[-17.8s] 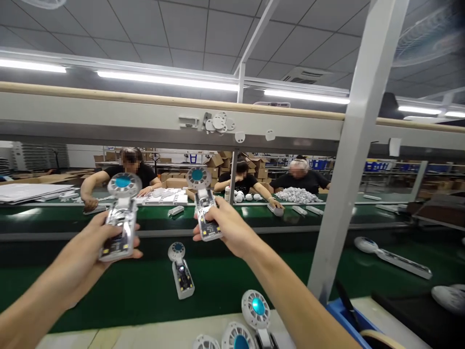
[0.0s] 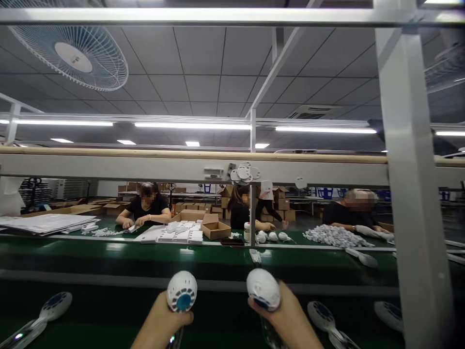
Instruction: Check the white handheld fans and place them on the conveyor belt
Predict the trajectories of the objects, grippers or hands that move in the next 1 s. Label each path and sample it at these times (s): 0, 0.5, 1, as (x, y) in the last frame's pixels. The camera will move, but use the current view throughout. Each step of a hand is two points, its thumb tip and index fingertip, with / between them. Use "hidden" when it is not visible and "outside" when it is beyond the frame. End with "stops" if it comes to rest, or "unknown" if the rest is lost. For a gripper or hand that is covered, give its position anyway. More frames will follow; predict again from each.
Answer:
white handheld fan: (179, 310) (168, 337) (149, 337)
white handheld fan: (267, 308) outside outside
white handheld fan: (332, 330) (332, 330) outside
left hand: (193, 310)/(186, 304) (174, 326)/(166, 315) (207, 327)/(206, 318)
right hand: (252, 296)/(258, 291) (252, 346)/(254, 340) (290, 328)/(293, 326)

